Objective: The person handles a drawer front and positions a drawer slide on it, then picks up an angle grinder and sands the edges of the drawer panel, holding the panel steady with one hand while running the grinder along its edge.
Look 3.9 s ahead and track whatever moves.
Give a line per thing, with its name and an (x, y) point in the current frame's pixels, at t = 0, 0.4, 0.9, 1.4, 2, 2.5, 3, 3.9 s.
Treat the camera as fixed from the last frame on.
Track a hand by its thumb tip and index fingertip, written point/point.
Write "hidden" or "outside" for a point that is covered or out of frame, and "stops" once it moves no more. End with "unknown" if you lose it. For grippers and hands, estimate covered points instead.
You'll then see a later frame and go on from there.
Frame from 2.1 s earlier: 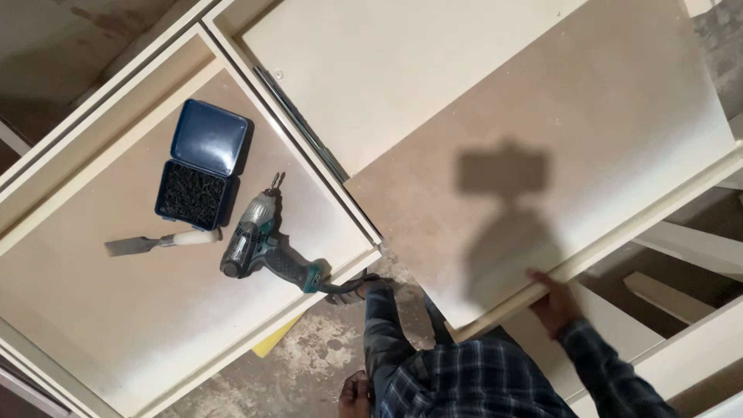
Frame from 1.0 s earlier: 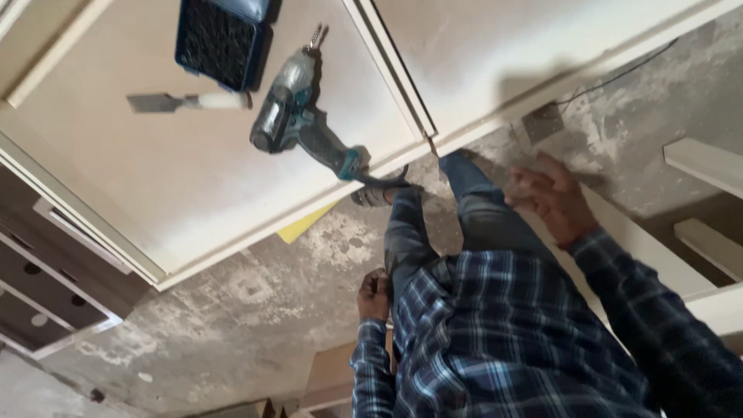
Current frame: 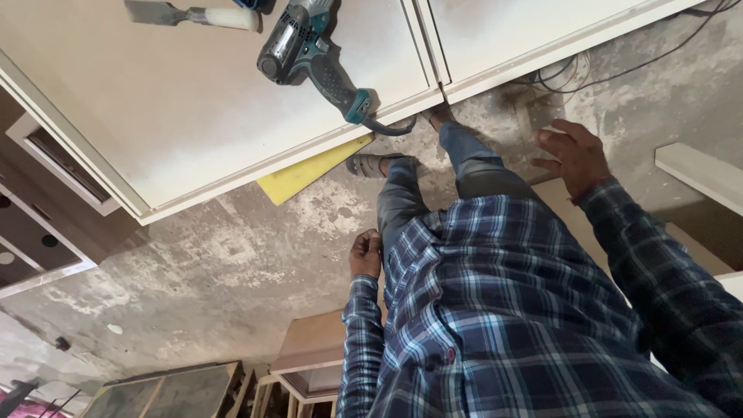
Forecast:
left hand: (377, 229)/(379, 228) (377, 228)/(379, 227) (377, 228)/(378, 227) (376, 229)/(377, 228) (375, 233)/(376, 232) (377, 236)/(378, 235) (392, 233)/(396, 229) (441, 270)/(441, 268)
right hand: (550, 136)/(550, 124) (545, 135)/(545, 119) (542, 131)/(539, 120) (538, 118)/(532, 106) (516, 110)/(525, 131) (520, 83)/(508, 104) (541, 167)/(546, 180) (601, 240)/(602, 230)

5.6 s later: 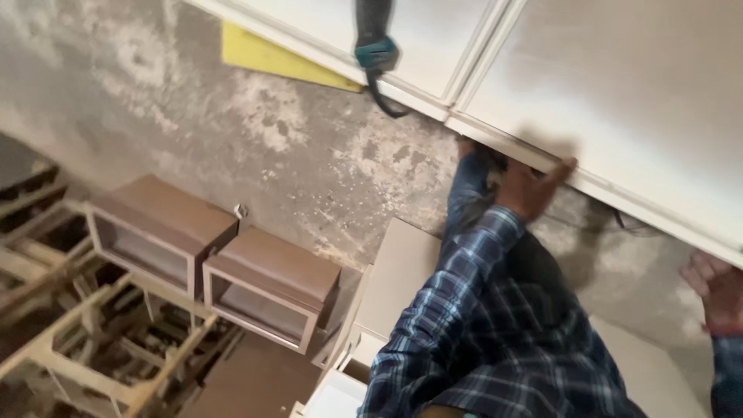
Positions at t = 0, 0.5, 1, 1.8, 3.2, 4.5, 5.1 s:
cream wooden drawer panel with metal slide: (627, 93) (713, 107) (683, 129) (678, 109) (566, 194) (632, 135) (632, 135)
left hand: (575, 162)/(545, 138) (547, 165)/(540, 163) (547, 170)/(529, 146) (548, 151)/(511, 132) (429, 243)/(425, 253) (500, 248)/(490, 210) (506, 246)/(490, 204)
right hand: outside/(721, 220) outside/(712, 246) outside/(727, 239) outside/(721, 245) (602, 321)/(590, 316) (629, 303)/(608, 287) (640, 307)/(617, 290)

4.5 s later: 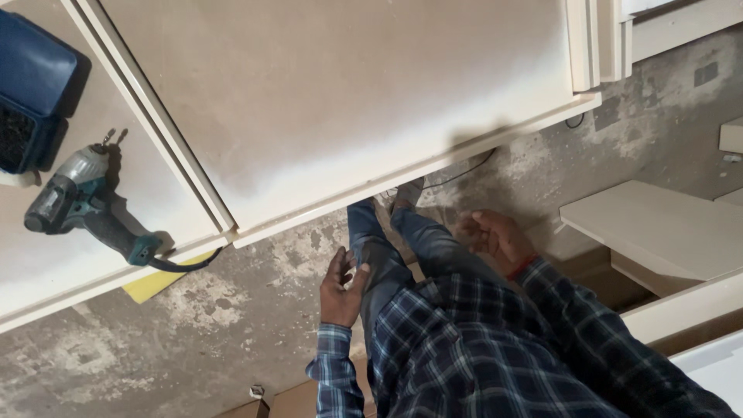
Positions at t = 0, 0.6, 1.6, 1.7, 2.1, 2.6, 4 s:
cream wooden drawer panel with metal slide: (360, 75) (360, 75) (360, 75) (360, 75) (360, 75) (360, 75) (384, 71)
left hand: (365, 267)/(342, 247) (366, 262)/(336, 244) (362, 237)/(307, 219) (362, 236)/(306, 218) (363, 229)/(304, 218) (359, 227)/(304, 218) (327, 204)/(323, 201)
right hand: (482, 215)/(466, 215) (488, 212)/(472, 213) (488, 209)/(472, 210) (488, 208)/(473, 210) (488, 206)/(475, 206) (492, 201)/(480, 201) (504, 139)/(497, 142)

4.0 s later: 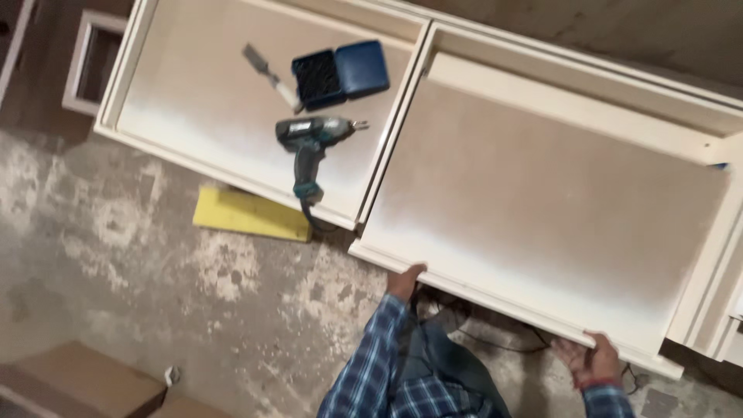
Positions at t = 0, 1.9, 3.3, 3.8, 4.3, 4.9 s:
cream wooden drawer panel with metal slide: (540, 215) (393, 269) (464, 305) (502, 379) (480, 413) (512, 340)
left hand: (429, 262)/(421, 259) (355, 287)/(336, 265) (354, 278)/(347, 259) (342, 320)/(336, 295) (318, 352)/(315, 343) (343, 249)/(357, 245)

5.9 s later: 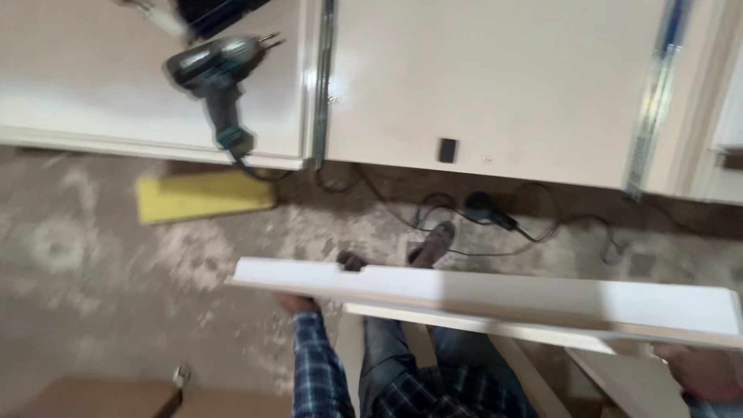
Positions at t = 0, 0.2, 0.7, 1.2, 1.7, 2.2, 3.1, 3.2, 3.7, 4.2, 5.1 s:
cream wooden drawer panel with metal slide: (488, 304) (449, 331) (411, 328) (300, 326) (129, 288) (29, 273) outside outside (2, 242) (50, 229) (59, 211)
left hand: (272, 268)/(285, 257) (276, 268)/(288, 257) (302, 323)/(309, 313) (297, 363)/(302, 347) (219, 375)/(225, 362) (121, 327)/(117, 321) outside outside outside (6, 250)/(18, 235) (21, 240)/(35, 213)
right hand: (626, 339)/(636, 320) (559, 395)/(583, 359) (391, 371)/(417, 337) (310, 355)/(324, 317) (142, 310)/(153, 264) outside/(34, 253) outside/(8, 251) (2, 253)/(29, 253) (41, 246)/(54, 249) (81, 235)/(98, 236) (84, 209)/(101, 214)

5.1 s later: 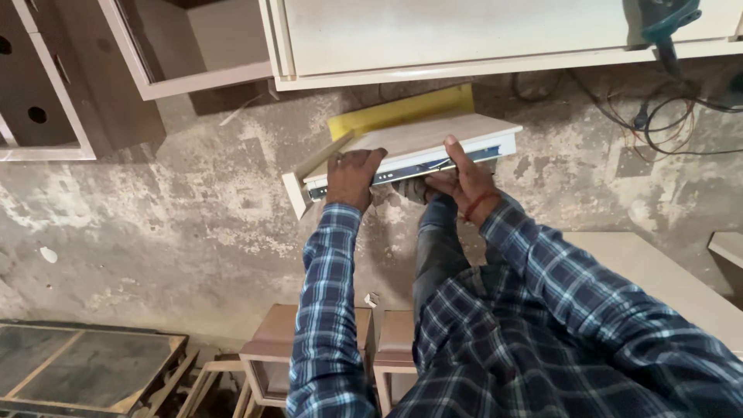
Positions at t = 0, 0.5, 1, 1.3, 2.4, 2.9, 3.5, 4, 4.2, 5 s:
cream wooden drawer panel with metal slide: (406, 149) (399, 142) (395, 147) (397, 146) (398, 148) (397, 149) (390, 147) (389, 146) (389, 146) (383, 146)
teal corded power drill: (664, 17) (664, 14) outside (685, 94) (689, 313) (528, 196) (494, 177) (490, 172) (474, 177) (492, 168)
left hand: (369, 184)/(383, 154) (434, 162)/(433, 141) (460, 161)/(454, 143) (457, 156)/(454, 141) (450, 161)/(447, 143) (454, 164)/(449, 146) (452, 162)/(448, 144) (450, 162)/(447, 144) (449, 161)/(446, 143) (454, 156)/(456, 146)
right hand: (451, 140)/(440, 146) (636, 61)/(663, 38) outside (628, 122)/(652, 114) (649, 323)/(667, 338) (515, 213)/(518, 191) (492, 196)/(493, 175) (485, 193)/(493, 168) stops

